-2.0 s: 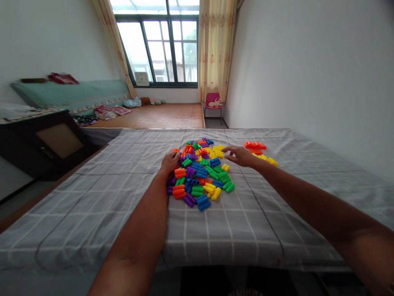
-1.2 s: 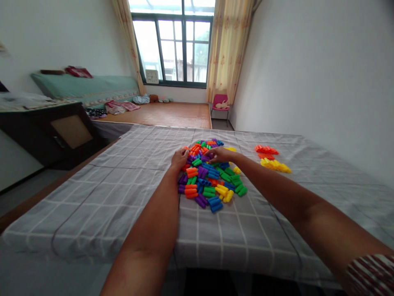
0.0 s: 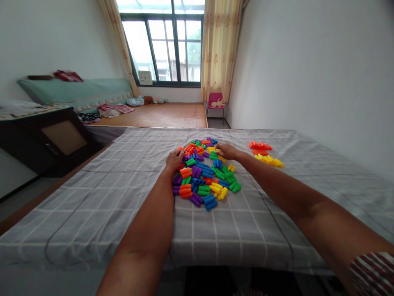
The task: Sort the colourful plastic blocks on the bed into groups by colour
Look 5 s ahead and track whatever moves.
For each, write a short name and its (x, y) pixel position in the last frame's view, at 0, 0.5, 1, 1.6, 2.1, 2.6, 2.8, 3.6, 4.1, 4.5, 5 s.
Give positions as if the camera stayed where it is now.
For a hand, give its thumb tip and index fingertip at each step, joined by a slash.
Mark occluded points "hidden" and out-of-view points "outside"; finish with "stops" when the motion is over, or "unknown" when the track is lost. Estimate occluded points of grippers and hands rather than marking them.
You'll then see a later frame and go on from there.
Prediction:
yellow plastic block: hidden hidden hidden hidden hidden hidden (209, 151) (211, 145) (264, 166) stops
left hand: (184, 152)/(186, 154) (184, 152)/(186, 154) (183, 152)/(186, 154) (190, 149)/(193, 148) (187, 151)/(189, 151) (181, 151)/(183, 152) stops
right hand: (215, 152)/(215, 150) (213, 157)/(211, 152) (210, 157)/(209, 153) (203, 154)/(205, 151) (209, 142)/(208, 143) (211, 154)/(207, 151) (209, 153)/(209, 150) (216, 150)/(211, 143) (269, 171)/(265, 165) (269, 173)/(268, 169) (268, 164)/(269, 166)

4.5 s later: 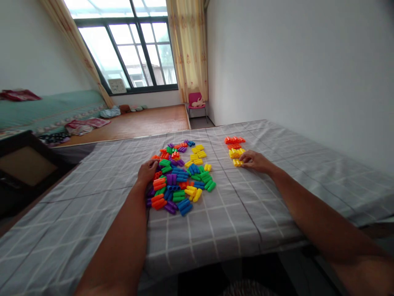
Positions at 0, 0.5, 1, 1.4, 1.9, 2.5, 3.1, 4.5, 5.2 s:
yellow plastic block: (202, 155) (202, 155) (202, 155) (203, 155) (246, 151) (247, 160) (247, 160) hidden hidden
yellow plastic block: (198, 149) (198, 149) (198, 149) (198, 149) (198, 149) (198, 149) (198, 149) (194, 151) (215, 141)
left hand: (157, 162)/(160, 161) (158, 163)/(160, 161) (158, 162)/(161, 162) (158, 162)/(161, 161) (158, 162)/(161, 161) (158, 163)/(160, 162) (158, 163)/(161, 162) (173, 157)/(175, 155) (159, 156)/(162, 157)
right hand: (242, 166)/(241, 162) (240, 158)/(241, 159) (210, 160)/(203, 156) (205, 159)/(203, 153) (244, 150)/(248, 150) (249, 153)/(255, 158) (210, 164)/(206, 162) (196, 155)/(195, 149) (217, 140)/(216, 136)

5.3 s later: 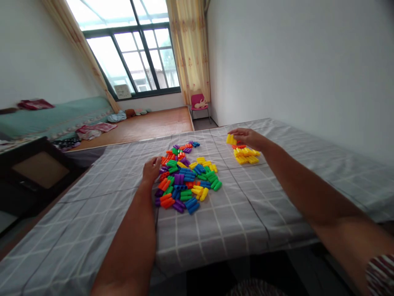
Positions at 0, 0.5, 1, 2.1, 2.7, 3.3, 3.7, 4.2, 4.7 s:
yellow plastic block: (231, 140) (253, 158) (251, 159) hidden hidden (253, 160) (253, 160) hidden hidden
orange plastic block: hidden hidden hidden (180, 158) (196, 151) (248, 136) (246, 139) stops
left hand: (161, 158)/(164, 159) (162, 162)/(164, 163) (163, 162)/(165, 163) (150, 159)/(158, 160) (154, 159)/(160, 161) (159, 159)/(162, 162) (159, 159)/(162, 162) (157, 159)/(162, 161) (152, 159)/(159, 160)
right hand: (233, 139)/(231, 136) (253, 154)/(254, 154) (255, 163)/(257, 157) (189, 159)/(183, 157) (198, 152)/(197, 148) (249, 137)/(248, 134) (248, 139)/(244, 136) (217, 140)/(213, 139) (171, 158)/(173, 158)

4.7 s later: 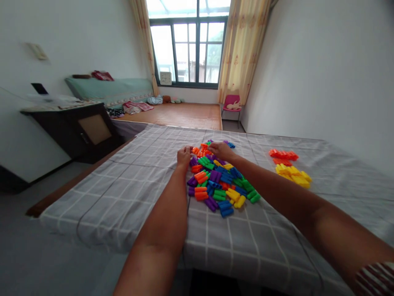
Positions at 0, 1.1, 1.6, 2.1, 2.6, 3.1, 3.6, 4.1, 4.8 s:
orange plastic block: (205, 149) (267, 151) (263, 153) (273, 152) (273, 152) hidden hidden hidden hidden
orange plastic block: (195, 150) (195, 150) (195, 150) (195, 150) (225, 151) (257, 151) (263, 151) stops
right hand: (207, 151)/(207, 151) (267, 155)/(261, 147) (267, 155)/(259, 149) (214, 150)/(213, 149) unknown

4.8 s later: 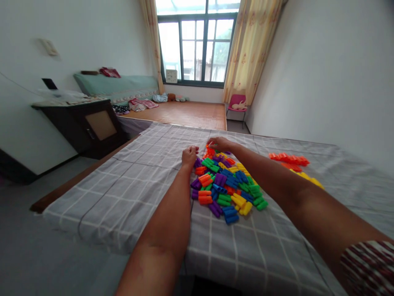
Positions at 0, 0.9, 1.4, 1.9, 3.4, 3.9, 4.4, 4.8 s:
orange plastic block: (210, 150) (272, 165) (278, 161) stops
orange plastic block: (206, 180) (206, 180) (206, 180) (206, 180) (277, 149) (275, 157) hidden hidden
orange plastic block: (201, 170) (201, 170) (201, 170) (201, 170) (201, 170) (201, 170) (201, 170) (241, 158)
right hand: (210, 147)/(208, 145) (272, 163)/(267, 158) (277, 166)/(271, 162) (223, 154)/(217, 152) (279, 153)/(273, 147) (274, 152)/(265, 148) (203, 170)/(200, 170) unknown

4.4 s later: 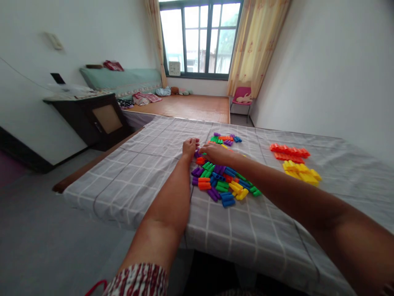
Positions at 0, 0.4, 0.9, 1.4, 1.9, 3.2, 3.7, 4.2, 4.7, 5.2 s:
orange plastic block: (200, 161) (239, 150) (284, 136) (286, 146) hidden hidden (286, 145) hidden hidden hidden
orange plastic block: (204, 183) (204, 183) (204, 183) (204, 183) (204, 183) (245, 162) (288, 130) (296, 147) stops

